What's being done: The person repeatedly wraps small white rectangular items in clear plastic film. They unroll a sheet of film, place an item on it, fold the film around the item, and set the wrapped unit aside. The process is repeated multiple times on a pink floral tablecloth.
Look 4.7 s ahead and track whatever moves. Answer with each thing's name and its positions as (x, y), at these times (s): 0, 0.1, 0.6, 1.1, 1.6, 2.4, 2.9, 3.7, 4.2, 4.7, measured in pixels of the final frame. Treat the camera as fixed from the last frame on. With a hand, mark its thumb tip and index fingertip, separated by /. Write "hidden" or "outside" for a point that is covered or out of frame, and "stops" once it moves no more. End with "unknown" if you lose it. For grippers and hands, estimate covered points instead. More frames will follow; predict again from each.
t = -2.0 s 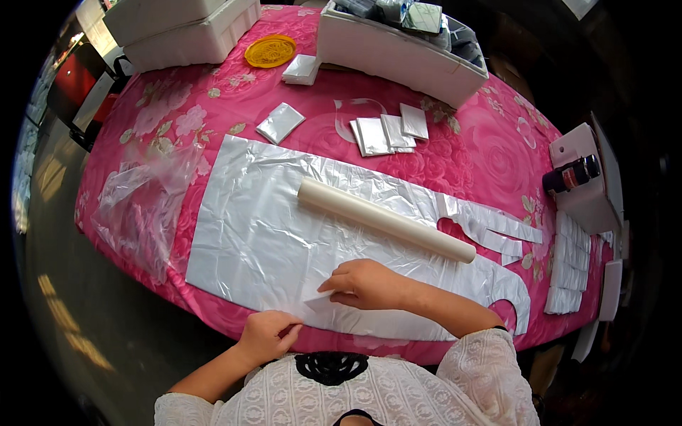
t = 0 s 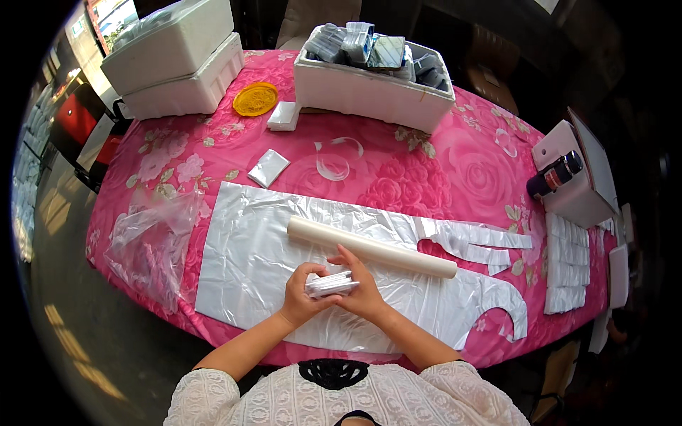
white plastic pipe: (372, 248) (372, 248) (372, 248) (372, 248) (372, 248) (386, 260) (383, 270) (353, 292) (383, 296) (385, 295)
stack of folded white plastic packets: (331, 283) (331, 287) (329, 301) (338, 159) (316, 119) stops
thin white plastic apron: (304, 256) (304, 256) (304, 256) (304, 256) (304, 256) (304, 256) (304, 256) (304, 256) (304, 256) (381, 305)
crumpled clear plastic film: (152, 243) (152, 243) (152, 243) (152, 243) (152, 243) (152, 243) (149, 240) (160, 259) stops
left hand: (343, 298)/(322, 271) (346, 301)/(322, 271) (344, 315)/(327, 285) (345, 310)/(326, 268) (346, 305)/(331, 271) (224, 264)/(217, 249) (174, 228)/(165, 211) (351, 324)/(354, 287) (385, 340)/(398, 309) (390, 340)/(399, 309)
right hand: (325, 296)/(338, 246) (321, 306)/(333, 256) (328, 306)/(328, 268) (334, 178)/(336, 167) (316, 136)/(333, 121) (409, 290)/(417, 266) (396, 302)/(409, 279) (367, 313)/(376, 291) (504, 292)/(509, 283) (510, 299)/(511, 299)

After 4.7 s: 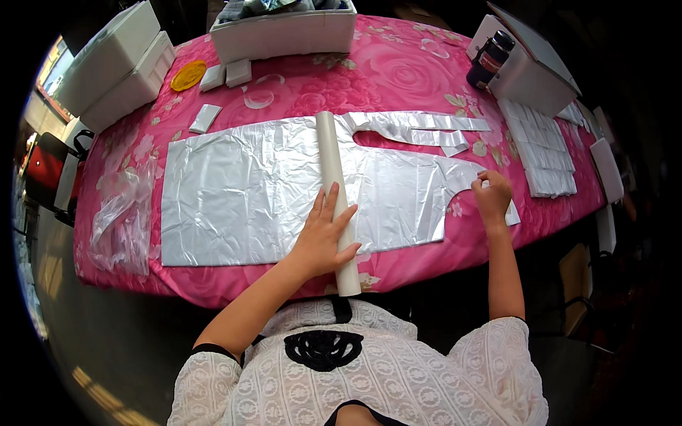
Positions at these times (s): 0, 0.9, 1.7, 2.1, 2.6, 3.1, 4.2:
white plastic pipe: (337, 200) (333, 199) (333, 204) (330, 205) (338, 210) (338, 211) (338, 231)
thin white plastic apron: (320, 192) (314, 220) (258, 198) (253, 195) (253, 195) (253, 195) (257, 186)
left hand: (356, 246)/(354, 208) (306, 241)/(321, 234) (194, 210)/(196, 203) (306, 223)/(305, 194) (325, 225)/(322, 194) (326, 226)/(324, 195) (316, 209)/(295, 173)
right hand: (481, 180)/(483, 179) (324, 266)/(322, 229) (360, 240)/(360, 235) (329, 276)/(360, 231) (333, 285)/(361, 241) (322, 173)/(346, 146) (269, 214)/(258, 158)

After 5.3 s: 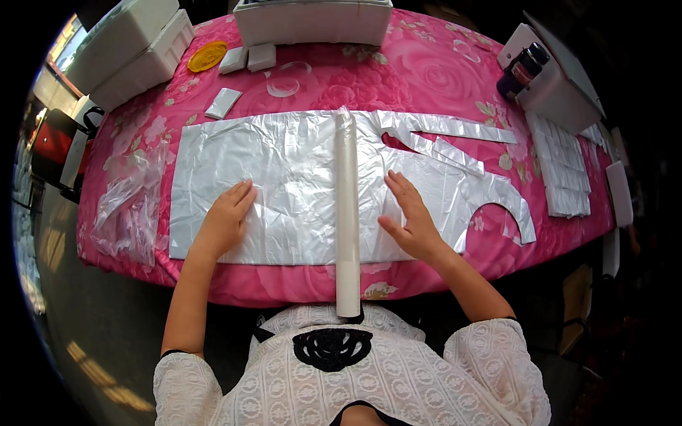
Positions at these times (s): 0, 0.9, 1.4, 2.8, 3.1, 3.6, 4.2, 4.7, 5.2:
white plastic pipe: (347, 213) (251, 210) (213, 195) (249, 172) (246, 177) (261, 182) (256, 192) (271, 209) (300, 251)
thin white plastic apron: (282, 192) (248, 188) (218, 169) (273, 123) (255, 133) (271, 138) (257, 150) (279, 171) (329, 198)
left hand: (243, 217)/(251, 188) (223, 267)/(219, 247) (224, 281)/(188, 256) (271, 318)/(278, 297) (263, 325)/(280, 304) (225, 292)/(286, 297) (245, 286)/(291, 281) (276, 268)/(275, 266) (290, 298)/(283, 293)
right hand: (380, 218)/(386, 178) (265, 247)/(244, 219) (190, 214)/(184, 187) (266, 272)/(250, 237) (267, 274)/(255, 254) (280, 289)/(263, 271) (268, 285)/(262, 270) (283, 247)/(285, 206) (288, 250)/(297, 244)

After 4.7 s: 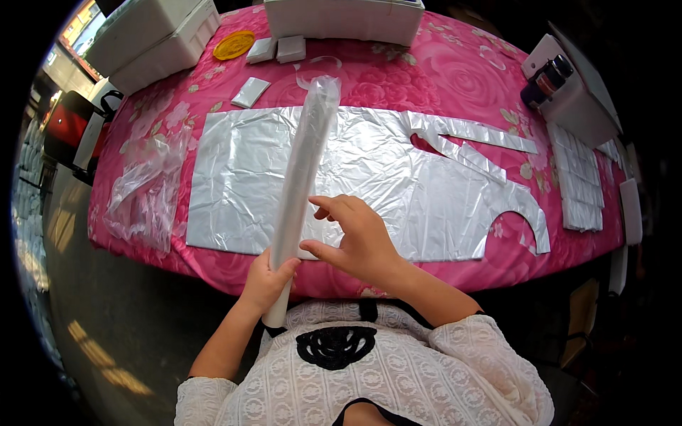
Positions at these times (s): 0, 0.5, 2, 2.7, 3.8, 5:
white plastic pipe: (295, 202) (321, 247) (321, 262) (353, 207) (418, 143) (345, 149)
thin white plastic apron: (304, 165) (353, 195) (377, 206) (365, 195) (371, 210) (359, 231)
left hand: (297, 262)/(295, 260) (308, 293)/(300, 287) (267, 265)/(275, 246) (343, 276)/(362, 243) (334, 302)/(368, 264) (340, 292)/(363, 277)
right hand: (309, 242)/(314, 201) (310, 245)/(319, 239) (404, 140)/(406, 144) (384, 149)/(387, 150) (444, 183)/(441, 152) (382, 230)/(354, 212)

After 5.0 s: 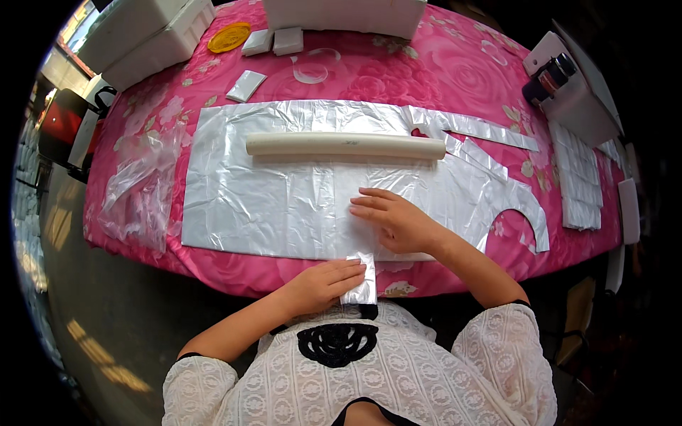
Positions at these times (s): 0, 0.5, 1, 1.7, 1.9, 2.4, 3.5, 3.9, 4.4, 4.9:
thin white plastic apron: (359, 229) (355, 234) (353, 206) (353, 194) (352, 192) (354, 194) (352, 235) (348, 214) (353, 230) (344, 207)
left hand: (339, 290)/(363, 276) (335, 261)/(347, 244) (346, 223)/(335, 192) (362, 255)/(357, 214) (357, 247)/(356, 215) (339, 229)/(350, 210) (341, 251)/(349, 237) (340, 230)/(337, 219) (338, 247)/(348, 227) (337, 218)/(326, 195)
right hand: (382, 228)/(354, 210) (372, 244)/(359, 237) (367, 209)/(369, 214) (371, 219)/(369, 195) (376, 219)/(361, 198) (376, 216)/(357, 192) (367, 240)/(360, 234) (361, 220)/(364, 218) (366, 235)/(361, 227) (358, 207)/(363, 212)

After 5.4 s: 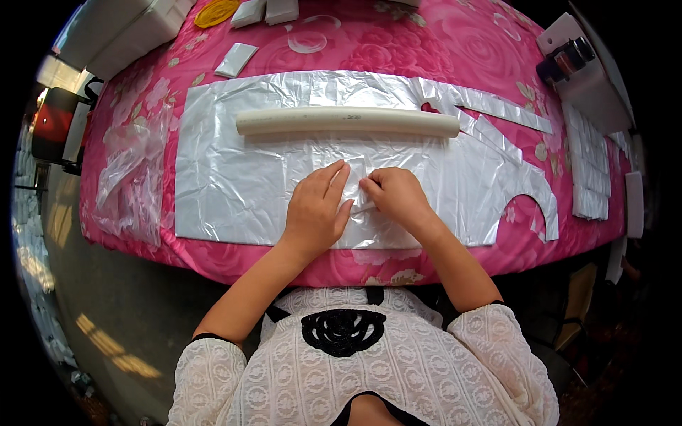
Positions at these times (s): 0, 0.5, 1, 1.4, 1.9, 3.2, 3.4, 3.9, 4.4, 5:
white plastic pipe: (347, 120) (347, 120) (347, 120) (347, 120) (347, 120) (358, 100) (385, 110) (454, 135) stops
thin white plastic apron: (355, 189) (363, 194) (344, 181) (257, 284) (149, 119) (156, 101) stops
crumpled clear plastic film: (131, 179) (131, 179) (131, 179) (131, 179) (131, 179) (206, 179) (266, 186) (328, 199) (328, 187) (343, 190)
left hand: (345, 203)/(342, 163) (377, 218)/(357, 158) (324, 266)/(329, 251) (282, 283)/(284, 276) (155, 121)/(159, 117) (276, 212)/(271, 210) (349, 219)/(345, 212) (266, 206)/(266, 190) (273, 233)/(255, 198) (272, 212)/(245, 171)
right hand: (363, 182)/(369, 192) (365, 200)/(374, 195) (325, 192)/(324, 155) (259, 298)/(240, 261) (307, 245)/(298, 213) (368, 113)/(368, 81) (395, 128)/(402, 97) (394, 158)/(404, 122) (302, 144)/(295, 136) (385, 129)/(384, 122)

